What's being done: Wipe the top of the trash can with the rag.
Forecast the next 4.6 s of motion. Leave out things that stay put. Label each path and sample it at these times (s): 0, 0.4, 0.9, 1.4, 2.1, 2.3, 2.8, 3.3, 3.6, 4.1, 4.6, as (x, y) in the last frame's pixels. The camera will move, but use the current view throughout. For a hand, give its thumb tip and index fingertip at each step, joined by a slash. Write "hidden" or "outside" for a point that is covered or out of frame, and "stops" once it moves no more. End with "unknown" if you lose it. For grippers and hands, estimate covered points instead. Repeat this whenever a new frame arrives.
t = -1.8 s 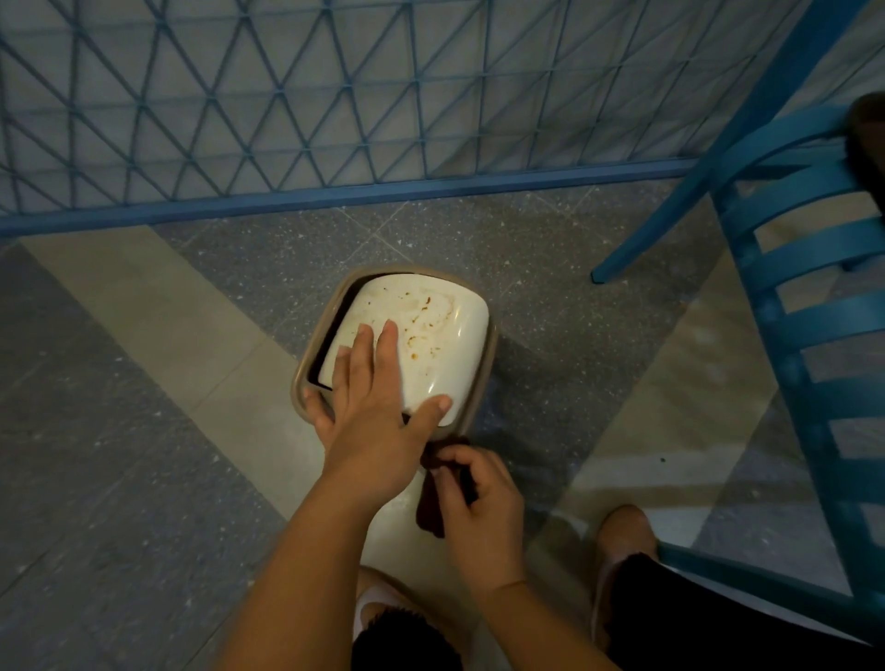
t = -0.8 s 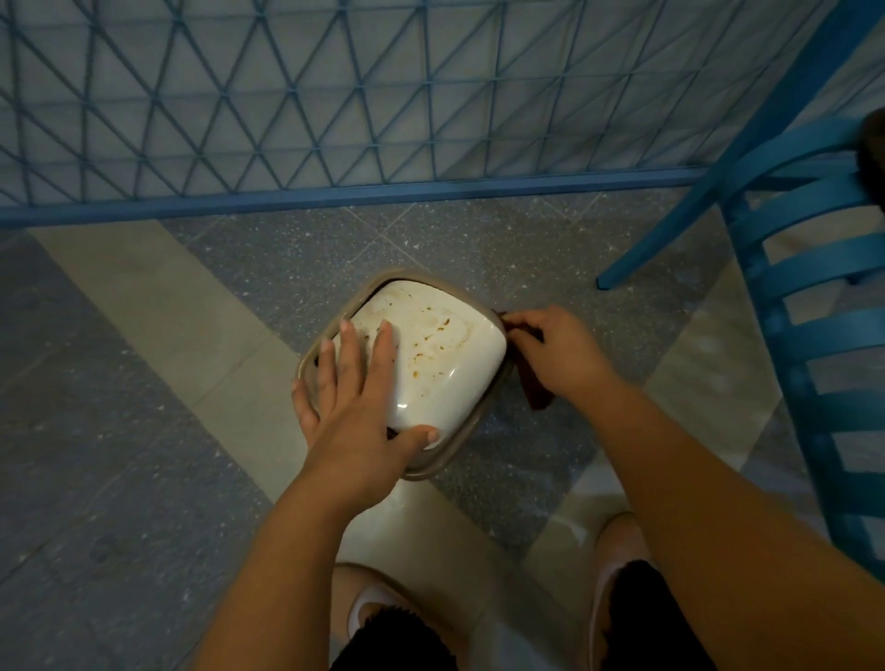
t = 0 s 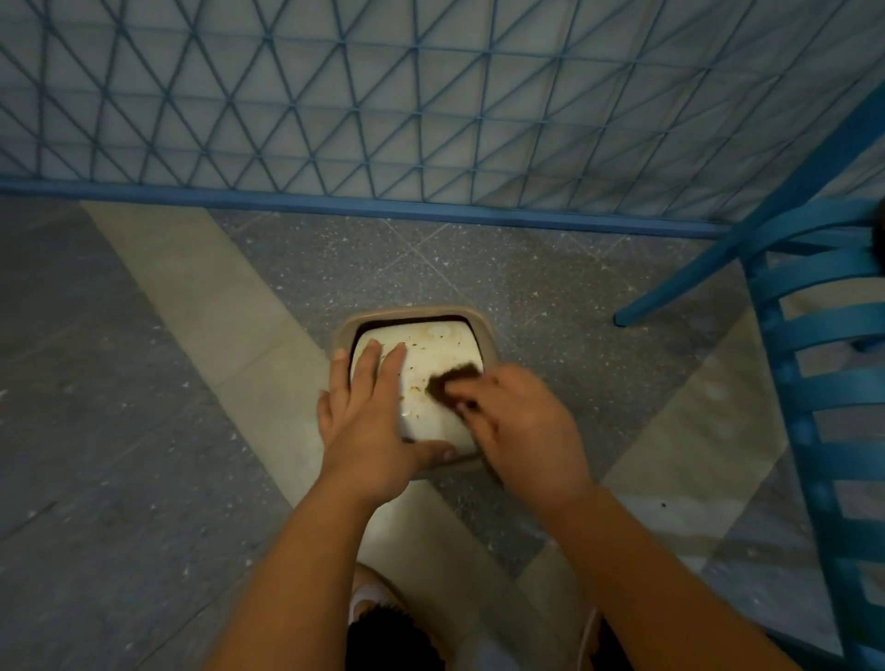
beige trash can with white swing lid: (418, 387) (417, 388) (416, 390) (414, 389) (414, 388) (415, 392) (418, 390) (449, 402) (446, 414) (455, 412) (461, 413)
dark brown rag: (454, 385) (449, 392) (454, 369) (365, 390) (384, 420) (477, 361) (456, 334) (500, 440) (484, 469) (518, 468) (529, 466)
left hand: (459, 440)/(399, 334) (458, 438)/(397, 334) (450, 441)/(383, 327) (392, 445)/(363, 355) (395, 447)/(363, 355) (404, 445)/(365, 351) (404, 441)/(368, 350) (386, 384)/(343, 336) (412, 377)/(376, 339) (440, 394)/(412, 341) (439, 393)/(414, 341)
right hand: (463, 404)/(453, 384) (466, 425)/(449, 406) (462, 387)/(453, 350) (379, 426)/(367, 392) (415, 465)/(389, 436) (482, 367)/(472, 351) (468, 335)/(459, 320) (493, 408)/(499, 378) (483, 458)/(469, 421) (523, 446)/(516, 422) (533, 436)/(531, 414)

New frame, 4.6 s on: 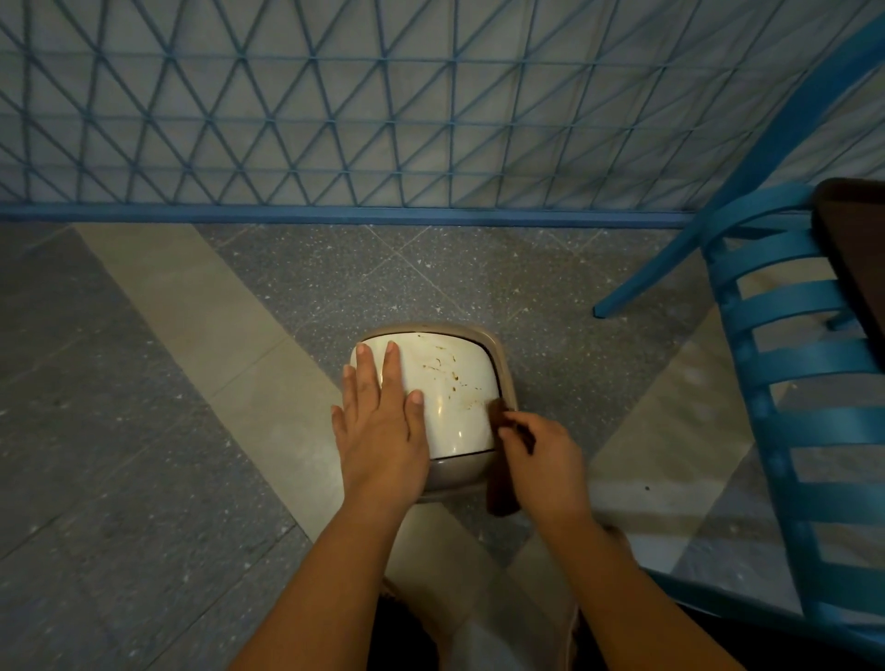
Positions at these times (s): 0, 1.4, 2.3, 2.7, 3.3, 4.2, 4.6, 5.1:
beige trash can with white swing lid: (433, 407) (443, 409) (425, 431) (430, 429) (438, 429) (436, 415) stops
dark brown rag: (502, 454) (479, 470) (475, 410) (464, 380) (517, 440) (532, 422) (467, 358) (431, 344)
left hand: (411, 389)/(385, 342) (417, 383)/(387, 328) (389, 387)/(373, 360) (391, 387)/(374, 356) (397, 379)/(379, 351) (369, 425)/(346, 394) (405, 432)/(355, 362) (399, 428)/(363, 374)
right hand: (504, 425)/(503, 405) (485, 453)/(477, 429) (473, 405)/(473, 384) (472, 356)/(467, 333) (523, 425)/(526, 409) (541, 401)/(544, 370) (462, 340)/(473, 310) (437, 322)/(423, 311)

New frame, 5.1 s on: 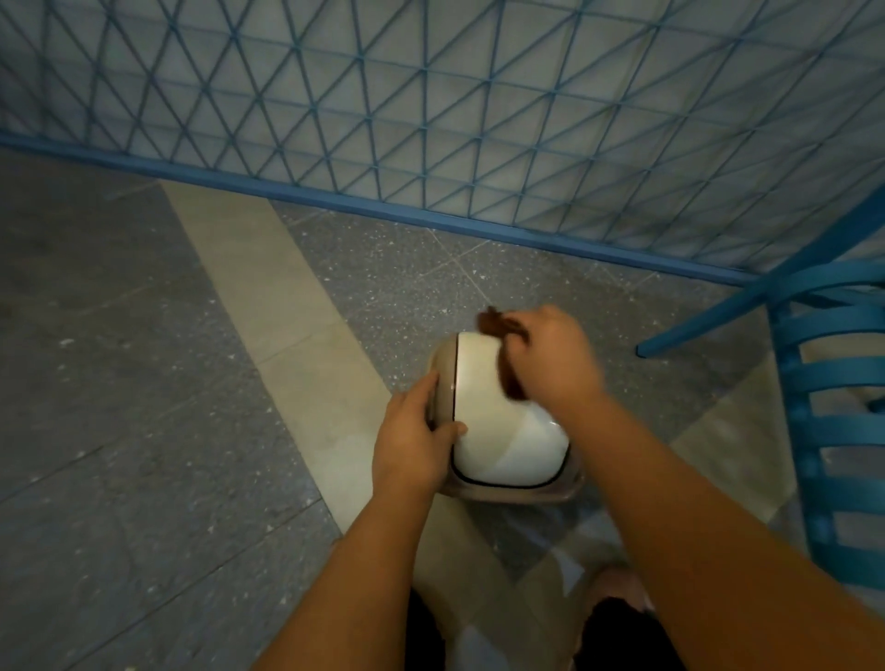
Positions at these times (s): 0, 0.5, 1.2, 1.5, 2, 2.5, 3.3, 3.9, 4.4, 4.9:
beige trash can with white swing lid: (503, 415) (508, 415) (528, 412) (528, 412) (535, 414) (529, 407) (494, 441) (491, 432) stops
dark brown rag: (506, 349) (531, 347) (513, 488) (533, 469) (644, 395) (575, 344) (602, 429) (537, 363) (507, 352) (570, 424)
left hand: (464, 421)/(437, 365) (460, 407)/(445, 385) (494, 433)/(510, 454) (511, 449)/(518, 436) (566, 382)/(565, 347) (565, 408)/(560, 337) (550, 433)/(451, 343) (554, 444)/(459, 339) (551, 444)/(467, 338) (549, 446)/(466, 337)
right hand: (517, 330)/(503, 317) (537, 367)/(530, 333) (519, 489)/(505, 445) (532, 507)/(548, 445) (658, 421)/(657, 373) (596, 353)/(586, 331) (618, 427)/(609, 403) (547, 374)/(539, 357) (526, 361)/(514, 338) (576, 438)/(565, 445)

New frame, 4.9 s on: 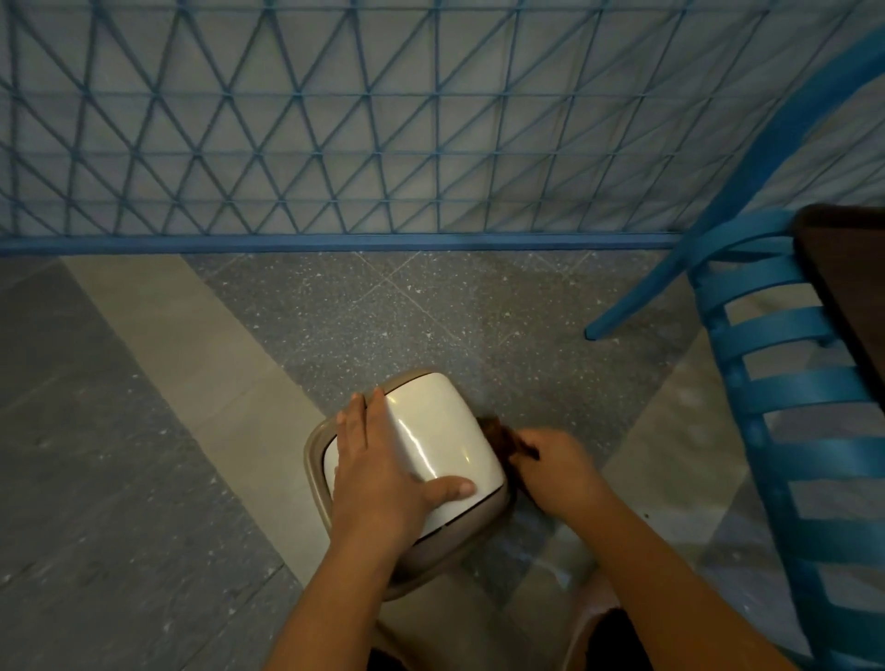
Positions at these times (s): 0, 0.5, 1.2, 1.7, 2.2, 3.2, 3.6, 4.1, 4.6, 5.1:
beige trash can with white swing lid: (411, 475) (399, 470) (389, 484) (385, 487) (358, 488) (417, 474) (446, 463) (466, 449) (457, 463) (455, 440)
dark brown rag: (503, 443) (533, 476) (509, 457) (477, 436) (461, 592) (465, 462) (478, 410) (463, 471) (510, 442) (490, 378)
left hand: (473, 479)/(368, 377) (431, 473)/(386, 360) (463, 497)/(407, 378) (459, 501)/(406, 383) (445, 485)/(406, 389) (336, 521)/(335, 512) (434, 555)/(437, 563) (372, 477)/(340, 460) (415, 428)/(412, 372) (420, 479)/(406, 359)
right hand: (512, 456)/(502, 467) (535, 442)/(526, 442) (511, 439)/(522, 418) (473, 424)/(470, 421) (454, 569)/(460, 561) (468, 494)/(465, 444) (499, 439)/(474, 387) (497, 504)/(468, 457) (536, 483)/(521, 423) (517, 403)/(499, 356)

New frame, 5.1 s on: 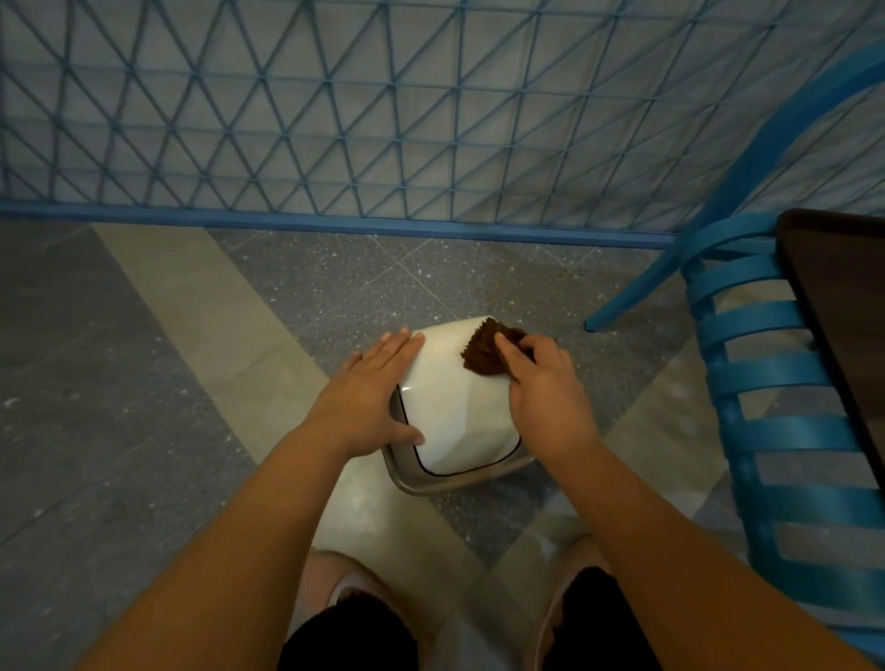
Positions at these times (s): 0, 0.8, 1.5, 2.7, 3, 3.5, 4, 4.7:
beige trash can with white swing lid: (458, 403) (458, 400) (451, 402) (449, 396) (450, 385) (450, 388) (452, 387) (443, 382)
dark brown rag: (492, 349) (455, 419) (448, 483) (533, 372) (506, 438) (547, 442) (528, 361) (408, 311)
left hand: (424, 434)/(418, 327) (420, 436)/(413, 326) (431, 493)/(434, 487) (415, 473)/(416, 471) (416, 475)/(411, 472) (415, 457)/(399, 456) (443, 371)/(395, 316) (423, 371)/(392, 327)
right hand: (515, 372)/(502, 330) (469, 480)/(454, 419) (454, 512)/(436, 468) (546, 404)/(545, 355) (518, 472)/(491, 431) (549, 443)/(562, 405) (539, 373)/(543, 335) (431, 322)/(403, 300)

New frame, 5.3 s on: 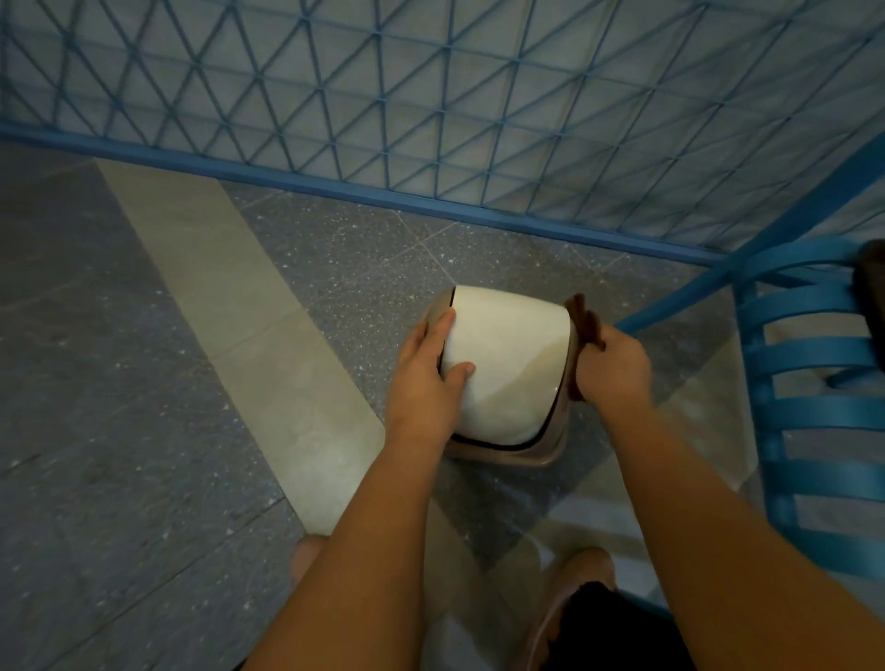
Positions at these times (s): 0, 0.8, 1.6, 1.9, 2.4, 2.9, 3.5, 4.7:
beige trash can with white swing lid: (501, 372) (497, 371) (487, 369) (486, 365) (496, 371) (488, 367) (488, 371) (482, 366)
dark brown rag: (584, 335) (578, 330) (563, 391) (564, 381) (562, 426) (558, 422) (558, 438) (564, 421)
left hand: (466, 359)/(449, 306) (471, 363)/(449, 302) (466, 364)/(443, 305) (464, 359)/(441, 300) (471, 366)/(454, 306) (463, 361)/(441, 303) (462, 364)/(433, 301) (434, 412)/(423, 376)
right hand: (596, 338)/(583, 328) (585, 341)/(576, 310) (569, 401)/(568, 366) (568, 395)/(567, 361) (559, 439)/(570, 395) (557, 433)/(561, 390) (563, 443)/(564, 404) (568, 428)/(570, 386)

